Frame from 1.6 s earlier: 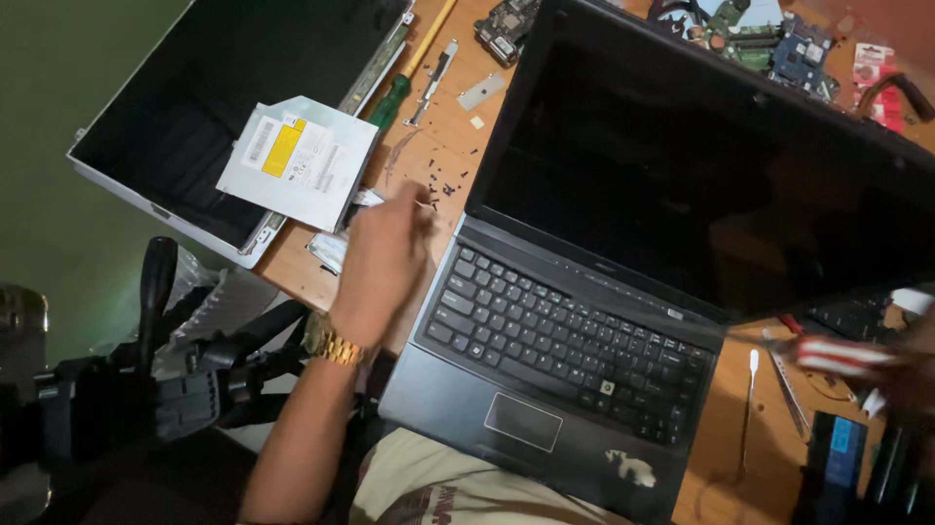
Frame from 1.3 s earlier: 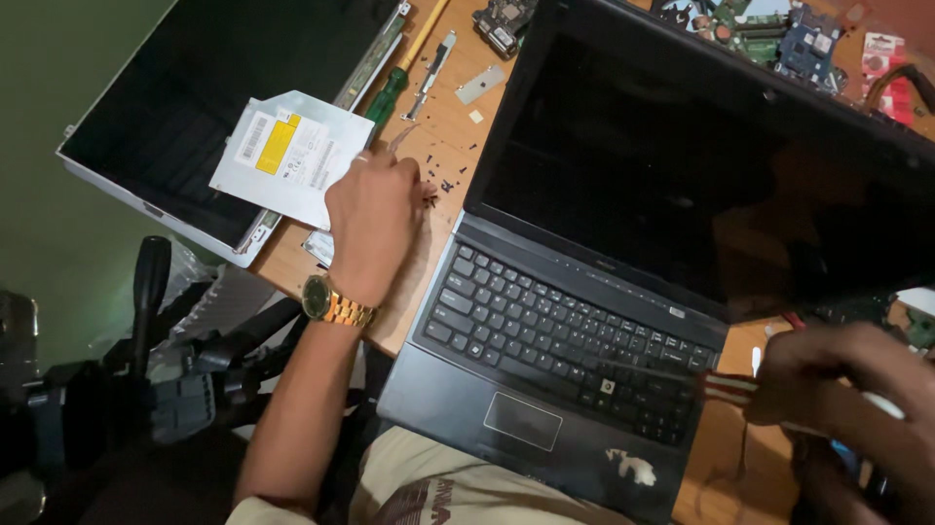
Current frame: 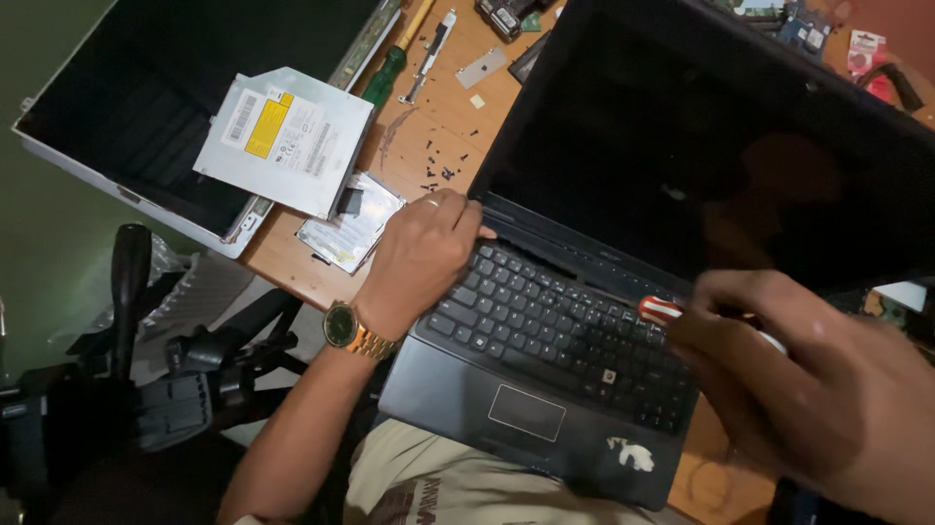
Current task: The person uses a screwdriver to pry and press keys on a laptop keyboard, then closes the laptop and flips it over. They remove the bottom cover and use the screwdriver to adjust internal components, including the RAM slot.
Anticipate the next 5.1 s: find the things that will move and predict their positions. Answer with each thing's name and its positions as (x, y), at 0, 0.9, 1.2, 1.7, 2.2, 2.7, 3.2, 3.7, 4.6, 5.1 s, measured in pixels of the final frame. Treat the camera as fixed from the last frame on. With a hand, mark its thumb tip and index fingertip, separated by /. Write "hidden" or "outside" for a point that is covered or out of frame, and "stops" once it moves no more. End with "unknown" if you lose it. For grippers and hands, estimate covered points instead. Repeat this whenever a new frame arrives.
red and white handled screwdriver: (660, 311) (663, 321) (655, 310) (647, 307) (670, 270) (652, 285) (665, 294) (657, 280) (629, 248) (651, 272)
right hand: (679, 372)/(679, 325) (678, 373)/(691, 339) (672, 362)/(681, 327) (666, 370)/(673, 332) (693, 305)/(742, 257) (675, 325)/(689, 278) (678, 324)/(709, 291) (690, 338)/(666, 279) (674, 318)/(639, 257) (675, 340)/(641, 259)

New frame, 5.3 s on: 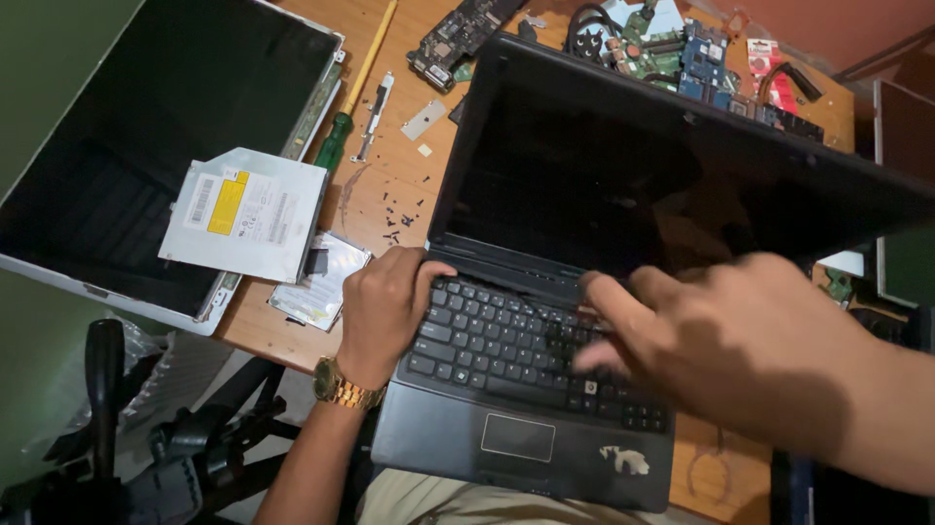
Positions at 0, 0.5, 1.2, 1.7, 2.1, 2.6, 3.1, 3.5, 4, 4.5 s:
red and white handled screwdriver: (593, 309) (589, 299) (600, 286) (613, 300) (618, 289) (618, 305) (669, 313) (707, 322) (749, 365) (773, 389)
left hand: (441, 260)/(425, 265) (411, 272)/(424, 253) (417, 258)/(421, 253) (416, 258)/(418, 254) (417, 261)/(419, 256) (419, 262)/(418, 257) (443, 285)/(428, 271) (497, 330)/(495, 324) (372, 247)/(364, 244) (452, 291)/(421, 262)
right hand: (633, 373)/(627, 300) (677, 332)/(597, 280) (642, 323)/(577, 267) (632, 356)/(598, 306) (637, 347)/(601, 296) (658, 351)/(610, 312) (721, 348)/(692, 317) (723, 340)/(703, 317) (780, 409)/(787, 386) (764, 430)/(769, 410)

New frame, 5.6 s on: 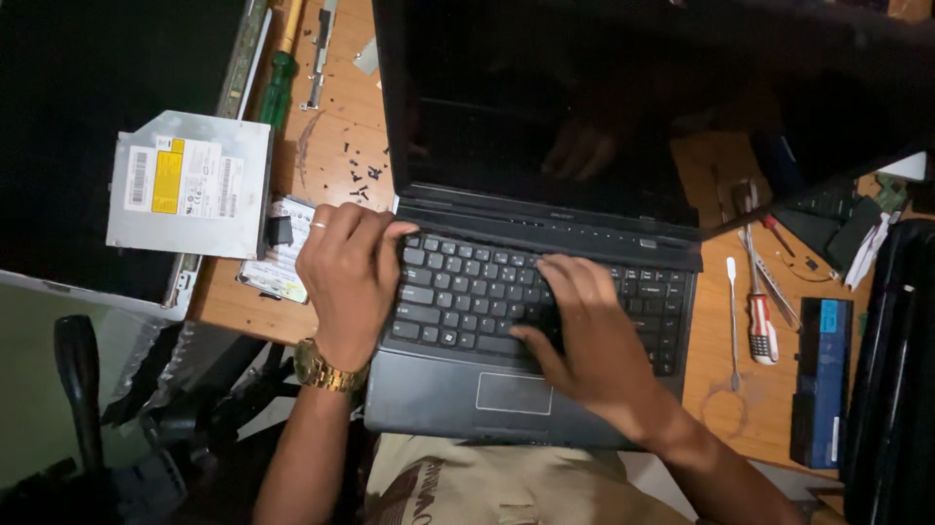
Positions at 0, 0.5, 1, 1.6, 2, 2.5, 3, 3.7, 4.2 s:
right hand: (515, 333)/(543, 262) (506, 330)/(545, 268) (545, 313)/(554, 261) (523, 288)/(526, 271) (558, 282)/(565, 275) (592, 277)/(595, 260) (572, 282)/(564, 265) (574, 283)/(560, 263) (571, 293)/(557, 268)

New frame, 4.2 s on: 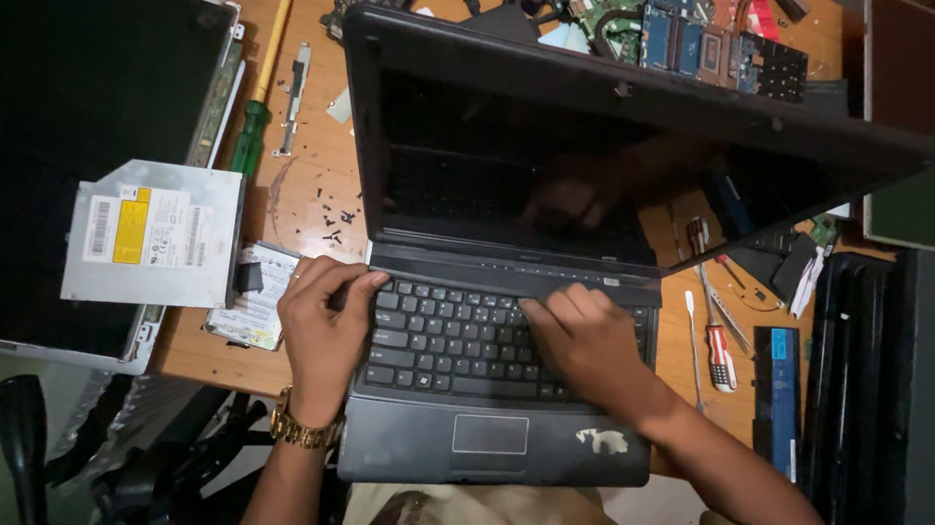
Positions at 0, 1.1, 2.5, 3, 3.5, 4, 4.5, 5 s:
right hand: (538, 326)/(524, 302) (543, 347)/(522, 306) (562, 348)/(524, 303) (556, 345)/(522, 306) (556, 358)/(526, 307) (552, 346)/(522, 311) (559, 355)/(523, 307) (545, 349)/(523, 306)

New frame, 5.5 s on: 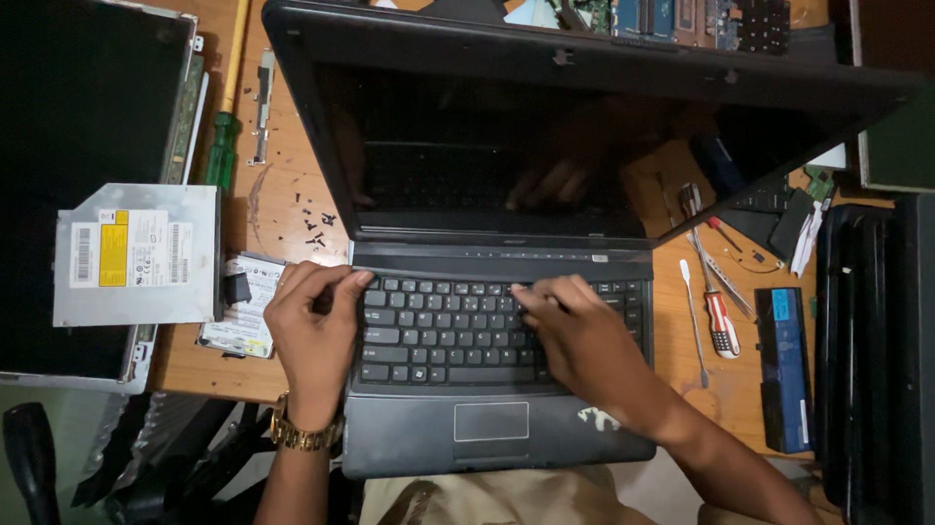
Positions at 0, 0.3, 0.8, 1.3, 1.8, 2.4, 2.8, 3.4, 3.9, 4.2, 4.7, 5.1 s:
left hand: (365, 272)/(353, 273) (362, 273)/(352, 273) (363, 271)/(353, 271) (365, 270)/(353, 270) (363, 270)/(353, 270) (365, 272)/(354, 272) (363, 272)/(352, 272) (366, 275)/(353, 269) (399, 310)/(348, 252) (407, 314)/(356, 253) (414, 320)/(372, 265) (435, 321)/(390, 255)
right hand: (536, 326)/(512, 289) (541, 328)/(506, 292) (535, 313)/(515, 286) (544, 323)/(510, 291) (536, 333)/(513, 292) (533, 323)/(515, 290) (518, 324)/(509, 289) (553, 299)/(535, 272) (557, 317)/(549, 291) (511, 356)/(507, 326) (518, 405)/(525, 376) (491, 418)/(493, 393)

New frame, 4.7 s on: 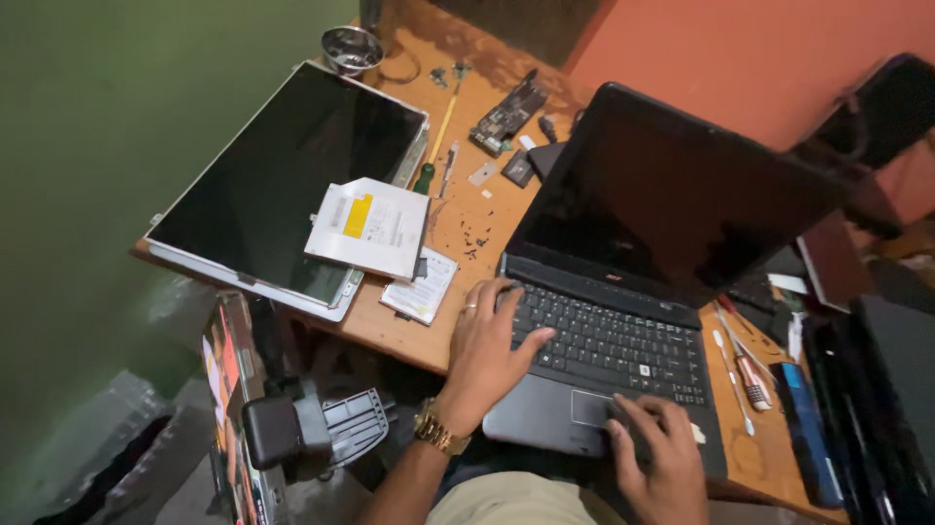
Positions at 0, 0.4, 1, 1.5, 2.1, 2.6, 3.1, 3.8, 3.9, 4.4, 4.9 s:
left hand: (549, 332)/(520, 290) (561, 337)/(530, 287) (562, 340)/(519, 277) (562, 345)/(520, 280) (563, 347)/(525, 283) (568, 362)/(545, 305) (574, 402)/(552, 343) (618, 404)/(584, 333) (620, 399)/(587, 330) (622, 383)/(597, 322) (622, 391)/(592, 325)
right hand: (613, 426)/(622, 398) (588, 439)/(594, 412) (566, 444)/(568, 417) (558, 450)/(565, 417) (550, 454)/(574, 413) (635, 437)/(658, 398) (706, 390)/(722, 367) (710, 366)/(711, 338) (704, 364)/(707, 337) (678, 373)/(695, 347) (675, 376)/(694, 347)

